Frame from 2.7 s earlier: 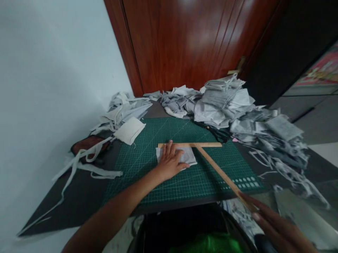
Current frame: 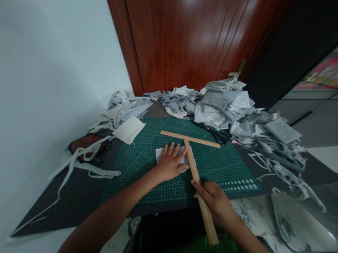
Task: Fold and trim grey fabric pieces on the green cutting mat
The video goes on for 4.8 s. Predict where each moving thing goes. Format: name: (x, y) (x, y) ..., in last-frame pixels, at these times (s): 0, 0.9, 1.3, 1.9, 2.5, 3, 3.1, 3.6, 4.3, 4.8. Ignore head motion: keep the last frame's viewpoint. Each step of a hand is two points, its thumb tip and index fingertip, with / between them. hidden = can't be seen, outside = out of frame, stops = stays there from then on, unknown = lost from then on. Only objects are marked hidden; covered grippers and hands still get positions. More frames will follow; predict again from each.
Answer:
wide wooden ruler: (197, 183) (191, 177) (190, 177) (187, 179) (187, 177) (187, 180) (188, 181) (190, 180) (199, 180) (199, 179)
left hand: (188, 167)/(187, 149) (186, 170)/(188, 151) (188, 181)/(187, 151) (190, 181)/(188, 153) (187, 166)/(183, 150) (185, 171)/(184, 151) (187, 171)/(184, 152) (188, 169)/(185, 157) (182, 172)/(189, 164) (178, 162)/(178, 158)
right hand: (200, 196)/(190, 182) (196, 176)/(191, 167) (196, 176)/(194, 176) (194, 166)/(194, 170) (194, 161)/(192, 156) (189, 188)/(184, 172) (193, 186)/(188, 172) (194, 223)/(186, 194) (188, 241)/(187, 200) (201, 217)/(193, 204)

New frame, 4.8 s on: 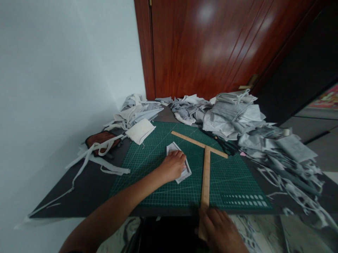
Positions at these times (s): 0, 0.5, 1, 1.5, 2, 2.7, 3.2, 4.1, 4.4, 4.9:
folded grey fabric piece: (178, 162) (196, 182) (193, 182) (189, 183) (182, 179) (181, 181) (182, 181) (183, 183) (184, 182) (184, 187)
wide wooden ruler: (205, 188) (221, 176) (201, 172) (205, 171) (207, 163) (200, 168) (205, 169) (212, 179) (209, 172) (208, 174)
left hand: (186, 167)/(186, 163) (200, 200)/(209, 183) (198, 202)/(206, 184) (191, 199)/(198, 179) (185, 199)/(191, 179) (177, 199)/(181, 175) (177, 205)/(178, 177) (180, 174)/(176, 171) (175, 170)/(175, 166) (175, 175)/(175, 171)
right hand: (205, 229)/(198, 213) (278, 213)/(253, 205) (229, 178)/(233, 172) (198, 169)/(194, 168) (204, 165)/(198, 162) (194, 170)/(197, 170) (202, 169)/(195, 164) (192, 177)/(199, 174) (197, 175)/(196, 166) (200, 174)/(200, 171)

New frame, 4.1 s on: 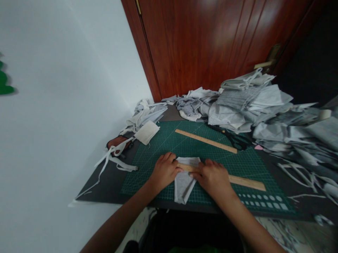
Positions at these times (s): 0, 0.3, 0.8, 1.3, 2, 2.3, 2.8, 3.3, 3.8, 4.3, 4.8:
folded grey fabric piece: (185, 179) (186, 178) (186, 183) (186, 182) (186, 188) (186, 188) (187, 190) (189, 188) (190, 190) (193, 191) (192, 192)
wide wooden ruler: (215, 176) (212, 169) (211, 170) (210, 166) (216, 181) (215, 181) (214, 179) (215, 180) (215, 179) (217, 182) (219, 184)
left hand: (182, 171)/(178, 168) (178, 167)/(178, 162) (178, 171)/(177, 167) (178, 171)/(182, 168) (195, 185)/(195, 175) (192, 186)/(193, 176) (208, 206)/(192, 176) (195, 187)/(191, 174) (196, 196)/(195, 177) (195, 194)/(193, 178) (199, 197)/(195, 184)
right hand: (194, 173)/(201, 171) (199, 172)/(198, 163) (202, 170)/(203, 167) (196, 168)/(197, 165) (202, 176)/(203, 180) (205, 179)/(204, 180) (205, 178)/(204, 176) (205, 185)/(200, 173) (204, 185)/(204, 174) (210, 186)/(208, 180) (209, 183)/(208, 179)

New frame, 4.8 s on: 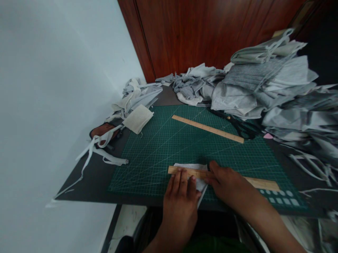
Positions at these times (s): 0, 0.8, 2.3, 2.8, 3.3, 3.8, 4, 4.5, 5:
pink tailor's chalk: hidden hidden hidden hidden hidden (220, 165) (212, 166) outside (165, 220)
left hand: (199, 193)/(194, 178) (205, 195)/(197, 174) (205, 196)/(201, 174) (205, 196)/(201, 174) (206, 196)/(202, 175) (207, 197)/(202, 174) (208, 197)/(202, 175) (215, 208)/(201, 174) (201, 188)/(198, 174)
right hand: (210, 177)/(209, 171) (209, 176)/(211, 173) (211, 177)/(214, 174) (211, 177)/(213, 176) (210, 177)/(213, 176) (207, 172)/(210, 164) (210, 173)/(205, 166) outside (164, 216)/(166, 215)

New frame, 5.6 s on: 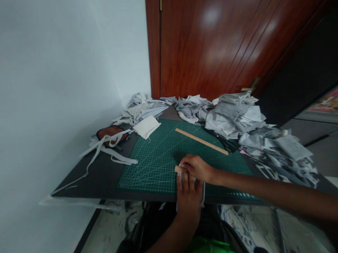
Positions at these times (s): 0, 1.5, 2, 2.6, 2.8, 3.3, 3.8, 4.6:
folded grey fabric piece: (191, 187) (191, 189) (191, 189) (191, 186) (189, 185) (180, 172) (176, 173) (177, 173)
wide wooden ruler: (213, 181) (215, 178) (213, 178) (213, 177) (213, 172) (218, 169) stops
pink tailor's chalk: (182, 167) hidden hidden (215, 160) stops
left hand: (203, 200)/(199, 176) (205, 200)/(201, 177) (205, 199)/(201, 176) (201, 198)/(204, 181) (209, 216)/(201, 184) (198, 197)/(192, 180) (190, 176)/(196, 173) (189, 183)/(201, 175)
right hand: (183, 164)/(181, 169) (192, 168)/(192, 173) (211, 173)/(208, 177) (213, 177)/(211, 170) (211, 175)/(209, 174) (227, 150)/(222, 146) (228, 149)/(224, 143) (228, 136)/(223, 147)

